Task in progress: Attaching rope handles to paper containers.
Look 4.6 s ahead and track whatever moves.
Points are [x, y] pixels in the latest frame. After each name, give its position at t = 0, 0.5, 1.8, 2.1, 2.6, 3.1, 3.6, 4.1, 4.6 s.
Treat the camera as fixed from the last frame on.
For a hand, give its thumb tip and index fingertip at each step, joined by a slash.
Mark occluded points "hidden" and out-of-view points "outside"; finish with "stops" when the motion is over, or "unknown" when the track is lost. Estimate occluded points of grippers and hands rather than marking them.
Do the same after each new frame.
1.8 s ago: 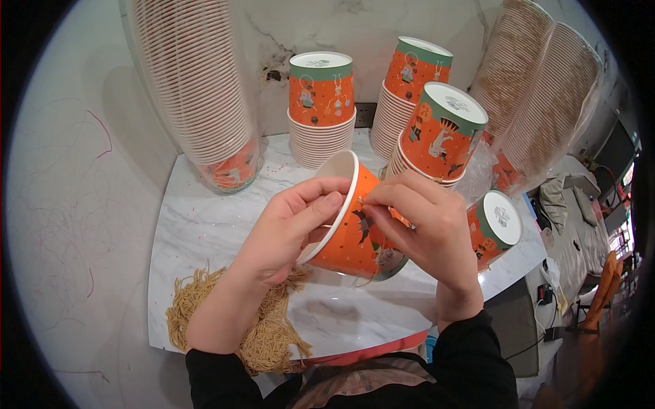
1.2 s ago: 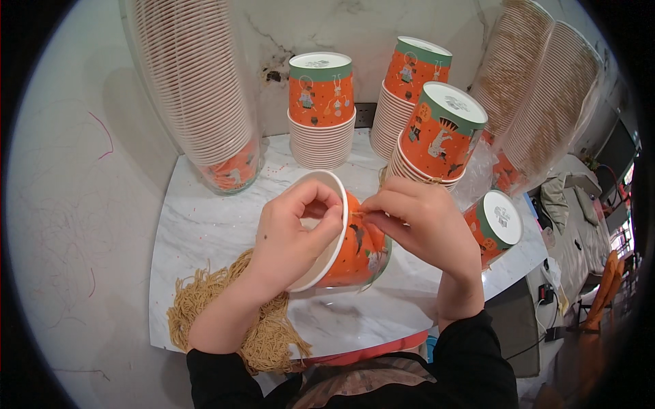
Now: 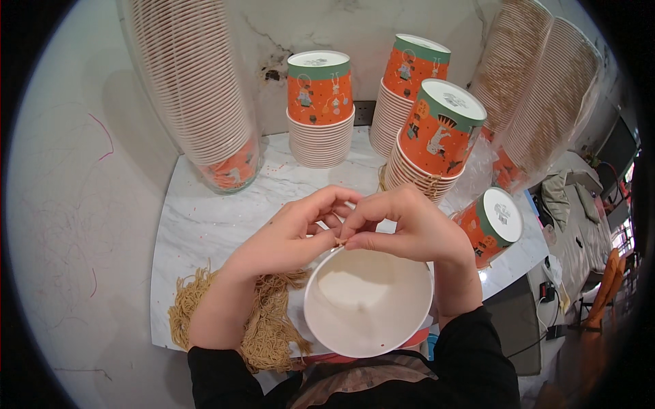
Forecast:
piece of tan twine: [340, 241] [324, 239] [320, 225] [322, 223] [327, 226] [331, 227] [333, 227] [335, 228] [343, 220]
left hand: [337, 231]/[359, 203] [311, 238]/[311, 236] [316, 233]/[310, 223] [319, 230]/[313, 222] [325, 234]/[329, 228] [327, 219]/[328, 222] [327, 216]/[328, 215] [332, 222]/[333, 217] [340, 211]/[340, 207]
right hand: [355, 246]/[351, 236] [346, 259]/[341, 253] [340, 221]/[336, 215] [340, 223]/[334, 212] [341, 225]/[342, 214] [342, 236]/[343, 222] [338, 227]/[345, 220] [343, 232]/[346, 222] [354, 218]/[356, 208]

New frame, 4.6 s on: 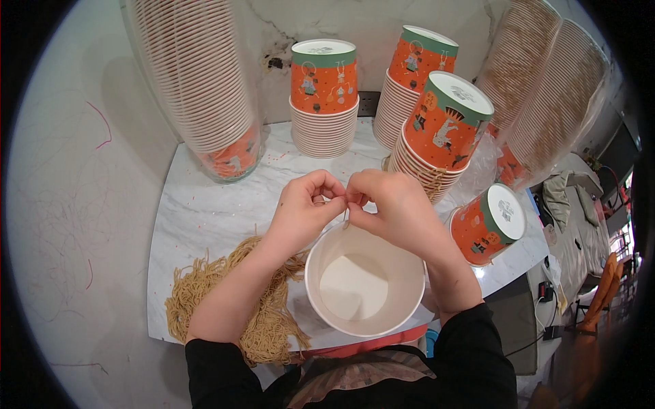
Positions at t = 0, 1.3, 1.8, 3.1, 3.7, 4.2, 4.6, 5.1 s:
orange printed paper bucket: [364, 277] [370, 261] [367, 257] [365, 254] [367, 254] [366, 254] [365, 257] [370, 279]
piece of tan twine: [346, 212] [353, 194] [348, 189] [346, 193] [343, 193] [337, 194] [337, 197] [344, 201]
left hand: [343, 202]/[343, 198] [346, 185]/[345, 180] [343, 183]/[342, 179] [338, 191]/[343, 189] [330, 185]/[332, 191] [325, 184]/[325, 190] [333, 186]/[332, 187] [335, 195]/[334, 195]
right hand: [357, 210]/[360, 200] [354, 183]/[357, 184] [352, 182]/[357, 181] [350, 186]/[350, 184] [354, 196]/[361, 190] [359, 206]/[359, 199] [356, 213]/[354, 206] [362, 226]/[359, 218]

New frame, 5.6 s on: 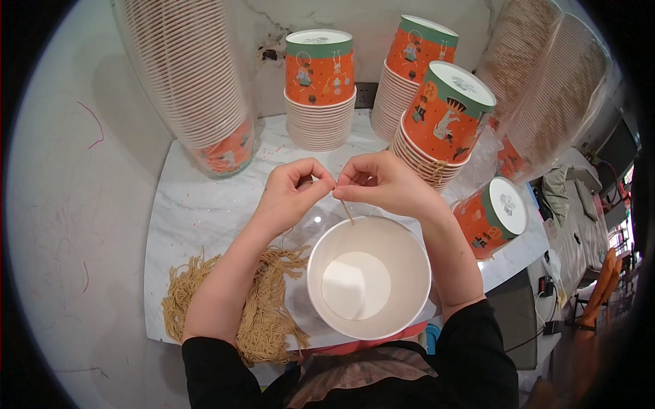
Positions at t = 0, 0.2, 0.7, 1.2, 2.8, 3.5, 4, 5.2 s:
orange printed paper bucket: [368, 277] [368, 276] [371, 274] [373, 271] [358, 236] [347, 213] stops
piece of tan twine: [341, 199] [341, 197] [340, 190] [323, 180] [249, 182] [275, 222] [330, 185] [338, 178]
left hand: [329, 184]/[326, 188] [328, 182]/[325, 183] [333, 181]/[322, 164] [310, 167]/[298, 157] [214, 178]/[217, 164] [274, 212]/[281, 194] [295, 199]/[303, 185] [301, 195]/[307, 175]
right hand: [338, 193]/[347, 194] [336, 189]/[342, 192] [344, 194]/[346, 196] [356, 207]/[357, 211] [371, 186]/[369, 179] [275, 233]/[265, 188] [360, 187]/[357, 165] [344, 185]/[346, 178]

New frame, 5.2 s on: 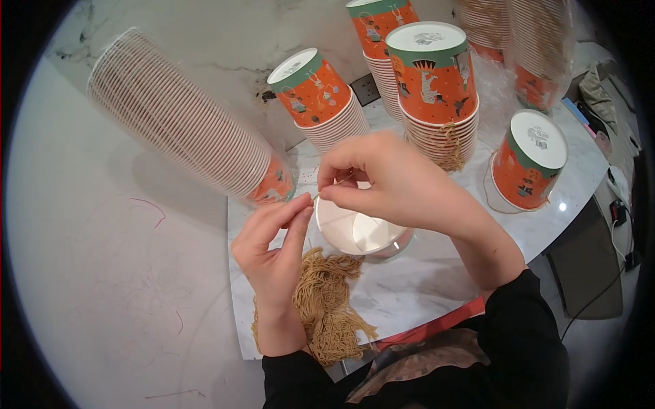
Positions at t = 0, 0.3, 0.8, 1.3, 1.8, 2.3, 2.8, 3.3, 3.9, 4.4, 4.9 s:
orange printed paper bucket: [364, 212] [365, 212] [368, 211] [356, 215] [355, 213] [354, 214] [354, 215] [358, 217] [356, 226] [353, 237] [373, 249]
piece of tan twine: [333, 189] [331, 175] [331, 188] [327, 196] hidden hidden hidden [332, 186] [332, 189] [332, 190] [337, 214]
left hand: [312, 212]/[308, 196] [364, 265]/[377, 231] [345, 221]/[335, 188] [348, 224]/[331, 185] [351, 223]/[334, 184] [352, 225]/[335, 184] [351, 223]/[335, 182] [342, 215]/[336, 180] [322, 206]/[333, 192] [331, 208]/[329, 200] [331, 203]/[327, 195]
right hand: [335, 194]/[338, 187] [344, 172]/[343, 164] [355, 209]/[352, 198] [352, 203]/[360, 192] [359, 208]/[356, 192] [359, 204]/[356, 192] [360, 204]/[352, 194] [359, 199]/[359, 191] [351, 198]/[354, 189] [363, 195]/[366, 189] [352, 196]/[355, 189]

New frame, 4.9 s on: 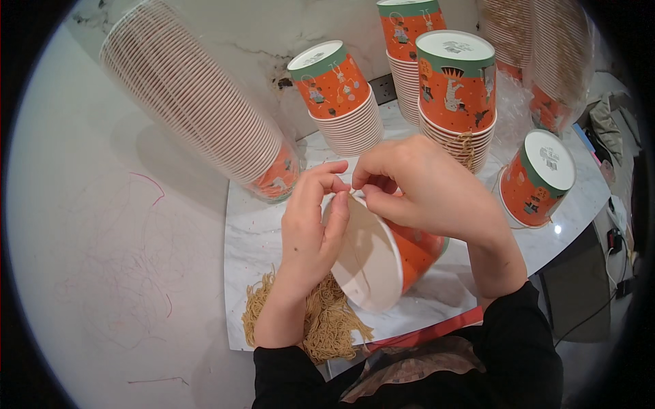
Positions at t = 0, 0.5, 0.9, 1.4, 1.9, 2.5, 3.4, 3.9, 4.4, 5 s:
piece of tan twine: [350, 210] [373, 252] [369, 260] [367, 261] [370, 262] [371, 257] [374, 253] [375, 256] [371, 231] [371, 235]
left hand: [345, 197]/[341, 188] [343, 189]/[348, 175] [348, 202]/[338, 186] [340, 205]/[337, 186] [332, 210]/[329, 198] [335, 206]/[329, 198] [336, 191]/[340, 179] [335, 189]/[339, 188] [330, 184]/[335, 184] [333, 185]/[335, 184]
right hand: [369, 192]/[372, 185] [366, 194]/[364, 186] [370, 201]/[365, 193] [369, 196]/[365, 190] [354, 190]/[359, 187] [357, 173]/[357, 168] [349, 177]/[343, 170] [347, 186]/[343, 172] [352, 189]/[352, 178] [363, 188]/[361, 181]

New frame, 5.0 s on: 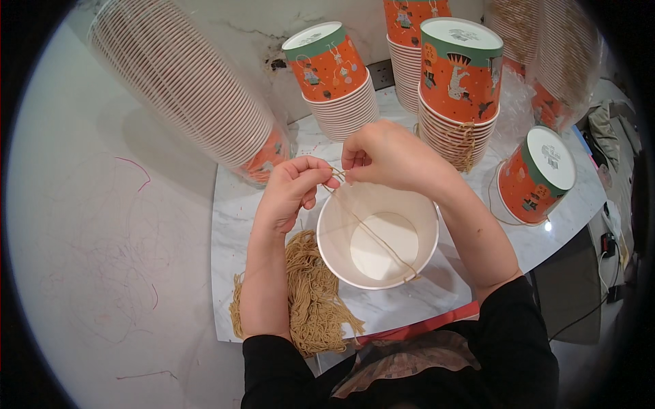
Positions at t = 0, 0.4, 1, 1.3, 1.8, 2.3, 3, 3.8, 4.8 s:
left hand: [326, 171]/[328, 169] [328, 172]/[330, 172] [338, 172]/[340, 169] [340, 160]/[336, 159] [337, 159]/[335, 157] [338, 158]/[336, 160] [335, 167]/[332, 164] [333, 161]/[337, 167] [338, 161]/[343, 163]
right hand: [358, 175]/[356, 168] [350, 171]/[348, 168] [350, 172]/[348, 168] [350, 159]/[353, 156] [350, 153]/[356, 148] [348, 156]/[350, 151] [351, 159]/[351, 159] [344, 168]/[344, 163] [350, 165]/[353, 162]

